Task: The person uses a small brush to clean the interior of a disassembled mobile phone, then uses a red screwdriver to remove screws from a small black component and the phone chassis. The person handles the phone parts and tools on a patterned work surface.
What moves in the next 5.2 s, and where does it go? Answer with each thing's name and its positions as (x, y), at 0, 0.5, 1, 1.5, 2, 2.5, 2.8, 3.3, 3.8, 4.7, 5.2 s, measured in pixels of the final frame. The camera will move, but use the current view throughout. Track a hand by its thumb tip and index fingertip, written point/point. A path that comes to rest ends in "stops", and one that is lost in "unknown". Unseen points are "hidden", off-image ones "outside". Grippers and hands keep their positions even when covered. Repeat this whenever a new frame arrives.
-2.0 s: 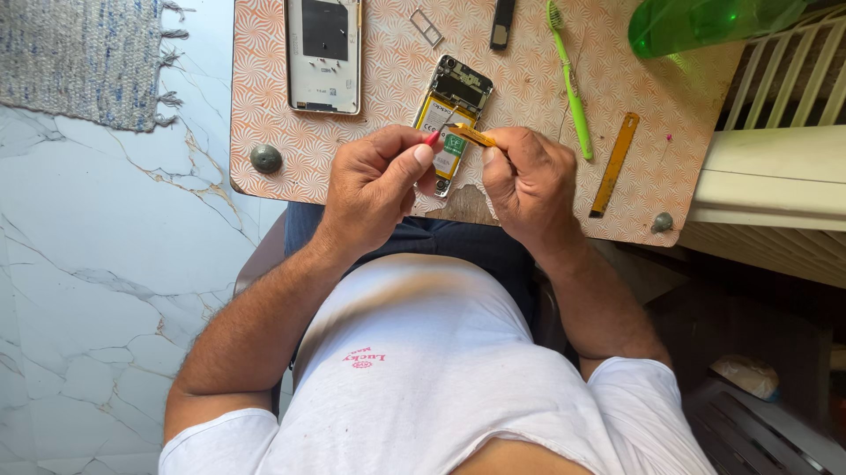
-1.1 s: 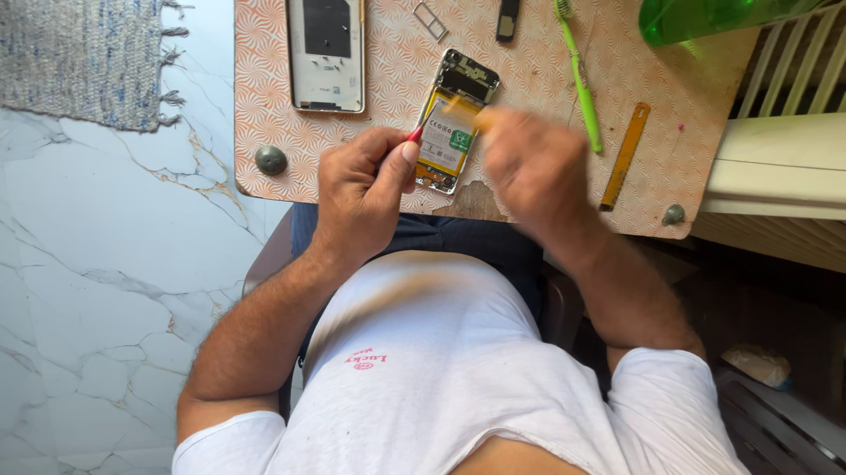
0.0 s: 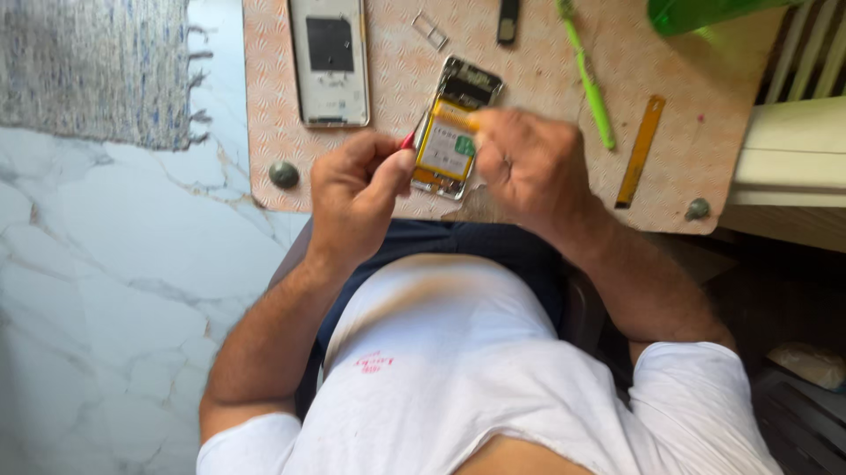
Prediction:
red precision screwdriver: (406, 144) (411, 142) (407, 137) (411, 135) (409, 132) (411, 131) (415, 135) (412, 133) (422, 133) (413, 150) (414, 151)
yellow utility knife: (471, 123) (495, 120) (490, 114) (473, 130) (470, 118) (490, 90) (477, 114) (501, 104) (481, 128) (491, 98) (491, 100)
left hand: (406, 151)/(413, 154) (421, 151)/(413, 153) (418, 146)/(411, 148) (419, 145)/(410, 144) (419, 142)/(410, 141) (418, 143)/(415, 143) (422, 143)/(418, 143) (419, 140)/(419, 143) (408, 132)/(426, 146) (400, 129)/(425, 153) (401, 128)/(425, 157)
right hand: (477, 131)/(473, 118) (503, 125)/(499, 114) (501, 125)/(496, 114) (485, 132)/(482, 122) (492, 120)/(491, 118) (492, 101)/(493, 105) (496, 122)/(491, 122) (516, 109)/(517, 96) (494, 138)/(495, 126) (500, 112)/(500, 105) (501, 116)/(500, 109)

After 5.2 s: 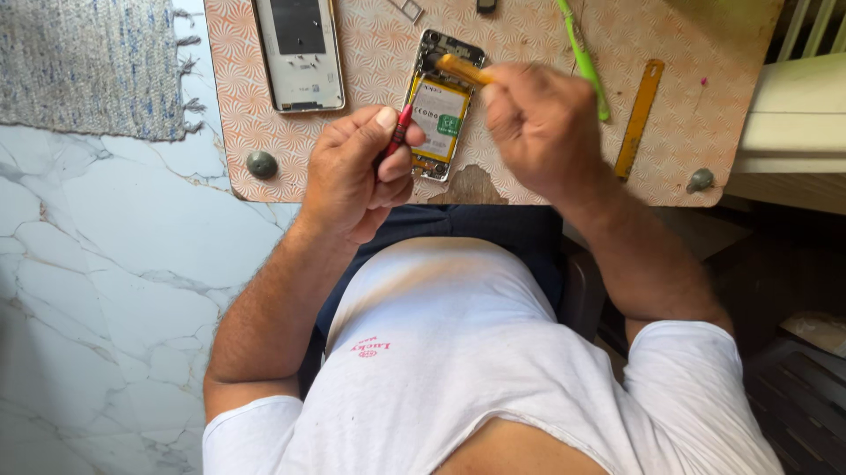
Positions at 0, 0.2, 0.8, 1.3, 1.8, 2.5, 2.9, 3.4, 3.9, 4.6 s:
red precision screwdriver: (398, 133) (397, 132) (405, 110) (412, 113) (416, 112) (403, 110) (403, 92) (403, 91) (399, 99) (404, 88)
yellow utility knife: (476, 75) (464, 86) (478, 113) (466, 116) (466, 113) (479, 99) (465, 89) (468, 88) (462, 91) (461, 90)
left hand: (383, 109)/(410, 139) (383, 112)/(409, 141) (396, 119)/(419, 122) (401, 119)/(427, 135) (413, 122)/(425, 123) (412, 122)/(413, 112) (415, 106)/(414, 93) (415, 99)/(412, 90) (408, 103)/(402, 91) (403, 92)/(397, 78)
right hand: (488, 91)/(486, 84) (482, 98)/(484, 93) (493, 124)/(495, 114) (478, 116)/(482, 106) (482, 111)/(484, 103) (490, 104)/(487, 96) (479, 94)/(481, 84) (483, 93)/(486, 82) (479, 89)/(481, 84) (478, 90)/(480, 87)

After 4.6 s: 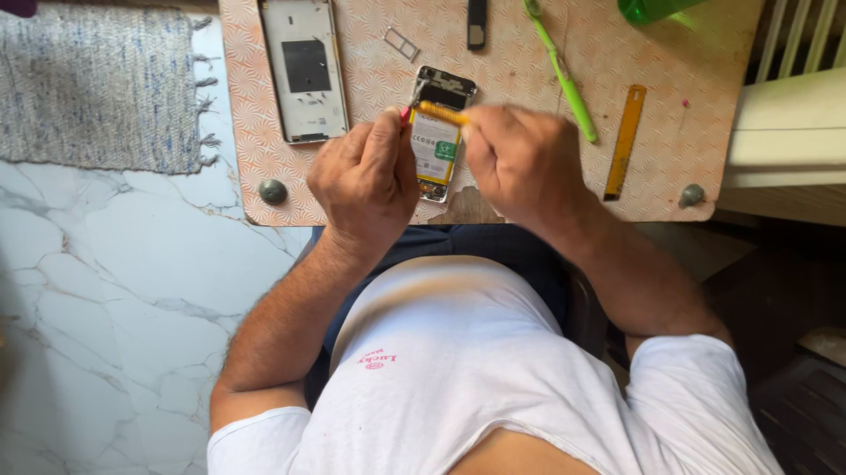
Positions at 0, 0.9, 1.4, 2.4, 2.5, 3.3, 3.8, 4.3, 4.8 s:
red precision screwdriver: (404, 117) (411, 116) (408, 120) (404, 122) (405, 125) (410, 117) (405, 136) (404, 143) (407, 144)
yellow utility knife: (457, 117) (462, 118) (462, 114) (468, 97) (471, 105) (468, 111) (467, 115) (461, 123) (462, 120)
left hand: (404, 121)/(397, 109) (403, 127)/(399, 110) (412, 129)/(417, 130) (413, 132)/(407, 132) (413, 133)/(406, 133) (411, 125)/(417, 135) (400, 120)/(419, 145) (391, 123)/(414, 151) (392, 127)/(415, 154)

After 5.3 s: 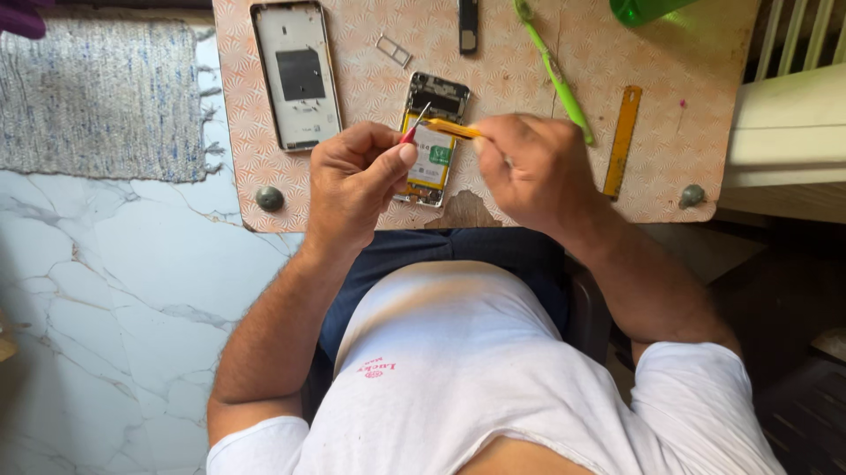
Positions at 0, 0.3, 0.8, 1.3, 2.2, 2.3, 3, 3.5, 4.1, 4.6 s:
red precision screwdriver: (406, 139) (402, 135) (405, 129) (409, 126) (409, 122) (411, 129) (402, 139) (380, 142) (420, 119) (466, 110)
yellow utility knife: (467, 132) (459, 126) (464, 112) (475, 100) (462, 112) (490, 92) (478, 92) (592, 27) (601, 40) (601, 40)
left hand: (409, 149)/(410, 151) (414, 147)/(409, 145) (402, 135)/(393, 126) (400, 138)/(399, 125) (404, 126)/(399, 121) (412, 132)/(405, 131) (391, 125)/(413, 152) (366, 118)/(397, 128) (401, 109)/(420, 96) (433, 120)/(457, 140)
right hand: (480, 136)/(481, 129) (477, 133)/(476, 128) (476, 127)/(481, 122) (485, 114)/(488, 112) (481, 116)/(481, 117) (500, 105)/(502, 103) (489, 106)/(488, 102) (595, 53)/(598, 47) (428, 181)/(459, 153) (458, 134)/(470, 115)

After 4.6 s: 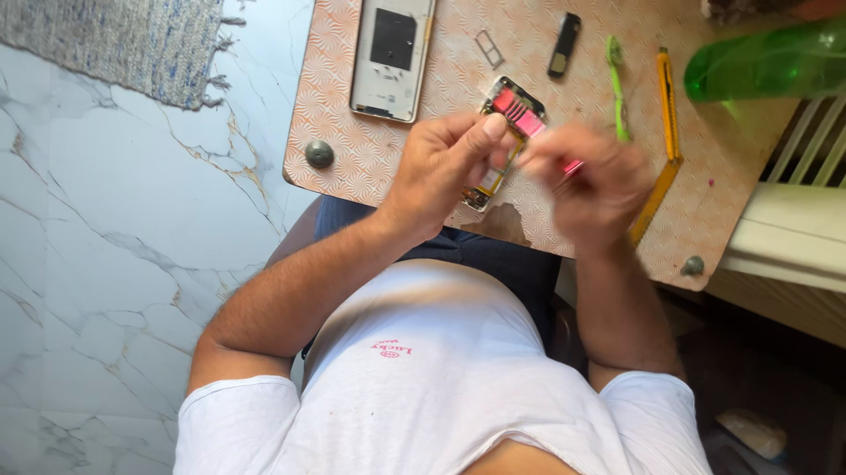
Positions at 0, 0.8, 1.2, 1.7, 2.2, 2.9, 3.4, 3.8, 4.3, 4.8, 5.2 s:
red precision screwdriver: (531, 127) (659, 131) (645, 132) (598, 149) (549, 136) (552, 121) (556, 133) (567, 126) (550, 128) (569, 125) (568, 123)
small black phone speaker module: (564, 45) (564, 45) (559, 47) (553, 49) (542, 60) (534, 48) (534, 52) (536, 45) (539, 52) (553, 46) (555, 50)
left hand: (493, 126)/(505, 152) (480, 139)/(477, 111) (527, 54)/(531, 27) (549, 55)/(567, 43) (522, 75)/(548, 50) (517, 60)/(541, 37) (521, 66)/(544, 40) (526, 60)/(548, 34) (529, 67)/(550, 41) (558, 49)/(582, 24) (559, 61)/(580, 37)
right hand: (525, 148)/(538, 133) (713, 146)/(708, 125) (658, 164)/(680, 156) (599, 165)/(620, 152) (547, 163)/(565, 147) (553, 149)/(566, 137) (556, 148)/(574, 147) (568, 141)/(586, 145) (549, 151)/(559, 147) (563, 134)/(583, 141) (565, 132)/(587, 142)

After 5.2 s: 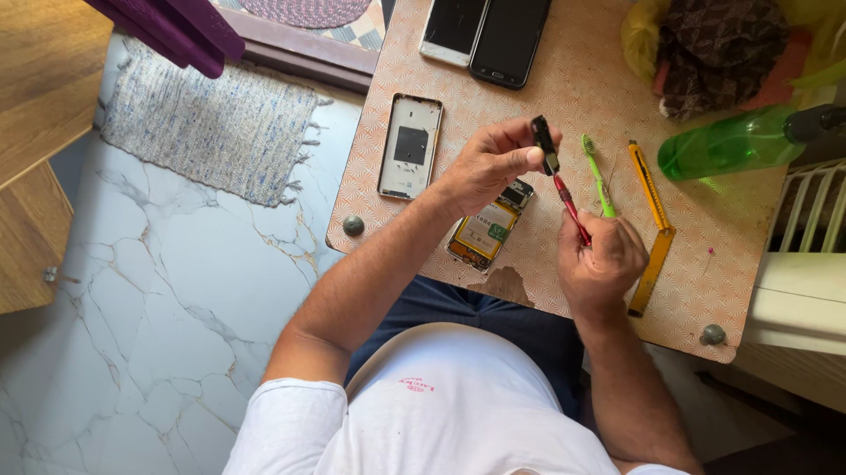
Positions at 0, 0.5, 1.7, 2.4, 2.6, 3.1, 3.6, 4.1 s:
red precision screwdriver: (567, 202) (573, 203) (556, 205) (553, 199) (561, 199) (554, 195) (631, 229) (603, 166)
small black phone speaker module: (545, 145) (549, 147) (540, 146) (536, 147) (534, 142) (541, 145) (544, 125) (566, 138)
left hand: (548, 153)/(567, 135) (548, 154)/(567, 134) (524, 157)/(543, 140) (519, 162)/(536, 142) (515, 154)/(533, 138) (522, 155)/(539, 137) (527, 137)/(528, 133) (469, 135)/(461, 119)
right hand: (567, 210)/(584, 216) (573, 212)/(585, 215) (554, 218)/(572, 221) (555, 215)/(564, 205) (563, 216)/(576, 208) (556, 215)/(567, 213) (630, 244)/(637, 236) (601, 183)/(611, 166)

